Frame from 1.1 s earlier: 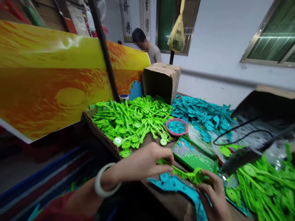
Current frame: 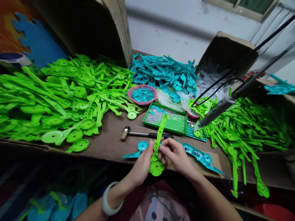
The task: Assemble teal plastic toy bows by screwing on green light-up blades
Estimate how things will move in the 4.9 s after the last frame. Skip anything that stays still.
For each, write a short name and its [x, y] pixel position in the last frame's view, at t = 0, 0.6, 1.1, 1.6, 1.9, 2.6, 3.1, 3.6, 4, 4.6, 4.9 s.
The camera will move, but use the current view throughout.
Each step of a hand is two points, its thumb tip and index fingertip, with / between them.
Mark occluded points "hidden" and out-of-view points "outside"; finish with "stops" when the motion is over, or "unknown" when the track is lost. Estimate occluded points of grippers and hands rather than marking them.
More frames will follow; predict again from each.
teal plastic toy bow body: [187, 149] [187, 149] [168, 149] [194, 152] stops
green plastic blade with round end: [158, 144] [161, 137] [149, 133] [150, 129] [155, 145] [167, 142] [164, 136] [166, 141] [163, 141] [164, 140] [164, 139]
left hand: [154, 141]/[164, 144] [159, 142]/[161, 138] [150, 136]/[153, 134] [151, 139]/[151, 137] [157, 151]/[158, 146] [169, 146]/[168, 152] [161, 142]/[165, 143] [162, 152]/[165, 144] [162, 152]/[164, 144] [161, 148]/[162, 148] [160, 148]/[162, 148]
right hand: [159, 146]/[162, 150] [163, 144]/[161, 147] [168, 143]/[167, 138] [169, 142]/[164, 136] [173, 147]/[166, 148] [172, 139]/[172, 145] [165, 145]/[163, 144] [168, 144]/[167, 147] [165, 148]/[159, 149] [166, 145]/[164, 148] [165, 143]/[163, 145]

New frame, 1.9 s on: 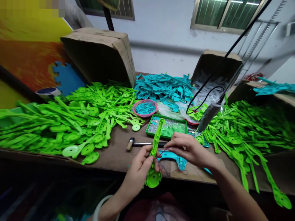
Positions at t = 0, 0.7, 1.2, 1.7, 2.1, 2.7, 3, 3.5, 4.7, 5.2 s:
teal plastic toy bow body: [179, 160] [179, 160] [179, 160] [179, 160] [179, 160] [179, 160] [179, 160] [179, 160] [186, 151] [186, 159]
green plastic blade with round end: [154, 150] [166, 147] [163, 142] [165, 147] [163, 147] [164, 147] [164, 146] [167, 146] [151, 158] [150, 140]
left hand: [156, 155]/[158, 151] [167, 150]/[168, 157] [160, 148]/[165, 150] [162, 157]/[165, 150] [161, 156]/[164, 150] [161, 154]/[163, 154] [161, 154]/[163, 155] [163, 153]/[168, 158] [152, 140]/[155, 151] [147, 131]/[149, 134]
right hand: [169, 150]/[164, 151] [170, 143]/[170, 150] [164, 150]/[162, 149] [168, 150]/[167, 153] [165, 154]/[160, 155] [166, 150]/[164, 153] [165, 150]/[163, 151] [169, 149]/[167, 149] [192, 156]/[187, 154] [168, 147]/[167, 146]

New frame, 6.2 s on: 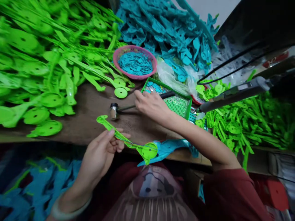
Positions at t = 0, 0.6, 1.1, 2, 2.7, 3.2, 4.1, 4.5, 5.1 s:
teal plastic toy bow body: [184, 144] [184, 144] [184, 144] [190, 146] [189, 145] stops
green plastic blade with round end: [128, 143] [138, 147] [121, 141] [137, 144] [137, 139] [140, 135] stops
small hammer with black handle: [139, 105] [137, 100] [139, 86] [137, 89] stops
left hand: [121, 132]/[122, 131] [132, 135]/[130, 137] [109, 131]/[112, 131] [128, 134]/[128, 138] [130, 124]/[130, 129] [133, 123]/[134, 127] [140, 142]/[143, 134] [138, 145]/[147, 139] [134, 130]/[139, 131]
right hand: [140, 103]/[139, 106] [150, 124]/[143, 120] [120, 104]/[121, 100] [157, 164]/[156, 153] [162, 148]/[159, 146] [165, 144]/[156, 142] [158, 155]/[153, 146] [160, 155]/[159, 145] [158, 155]/[155, 147]

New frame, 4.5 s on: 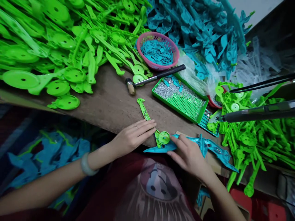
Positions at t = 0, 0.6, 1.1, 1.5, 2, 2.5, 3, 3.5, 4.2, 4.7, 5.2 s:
green plastic blade with round end: [151, 125] [151, 126] [147, 120] [149, 123] [149, 126] [149, 123] [147, 122] [149, 125] [148, 125] [147, 120] [151, 127]
left hand: [147, 135]/[158, 131] [145, 119]/[150, 122] [143, 116]/[147, 120] [143, 119]/[145, 124] [141, 123]/[152, 122] [145, 124]/[146, 124] [142, 127]/[149, 125] [143, 129]/[150, 126] [142, 129]/[150, 127] [141, 128]/[148, 126] [152, 144]/[164, 140]
right hand: [168, 150]/[168, 139] [166, 149]/[163, 141] [150, 128]/[147, 129] [153, 134]/[147, 128] [154, 133]/[149, 128] [153, 134]/[150, 129] [154, 137]/[150, 129] [156, 138]/[150, 132] [153, 143]/[148, 135] [148, 139]/[146, 138] [164, 157]/[169, 140]

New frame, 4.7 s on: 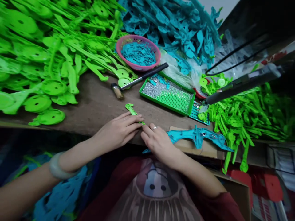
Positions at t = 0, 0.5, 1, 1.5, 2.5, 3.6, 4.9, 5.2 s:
teal plastic toy bow body: [195, 135] [196, 136] [197, 138] stops
green plastic blade with round end: [140, 121] [144, 127] [149, 127] [150, 123] [148, 121] [149, 123] [147, 123] [146, 123]
left hand: [135, 129]/[142, 127] [149, 142]/[159, 137] [143, 139]/[158, 134] [148, 133]/[157, 131] [148, 136]/[158, 136] [150, 135]/[157, 135] [149, 137]/[159, 135] [147, 137]/[158, 135]
right hand: [144, 138]/[142, 138] [162, 153]/[164, 136] [164, 146]/[164, 144] [166, 150]/[165, 148] [165, 143]/[163, 142] [166, 140]/[164, 141] [164, 138]/[163, 144] [164, 138]/[163, 143]

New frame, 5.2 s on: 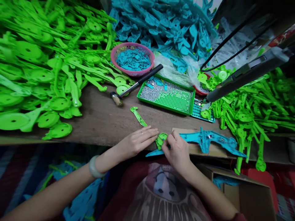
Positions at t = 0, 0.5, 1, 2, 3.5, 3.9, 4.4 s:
left hand: [148, 141]/[160, 138] [148, 141]/[159, 138] [162, 145]/[161, 138] [166, 140]/[172, 136] [162, 141]/[158, 135] [154, 140]/[155, 138] [150, 139]/[155, 137]
right hand: [166, 140]/[166, 145] [162, 139]/[163, 144] [169, 141]/[171, 143] [179, 136]/[178, 139] [169, 146]/[165, 146] [173, 139]/[173, 142] [171, 143]/[172, 146]

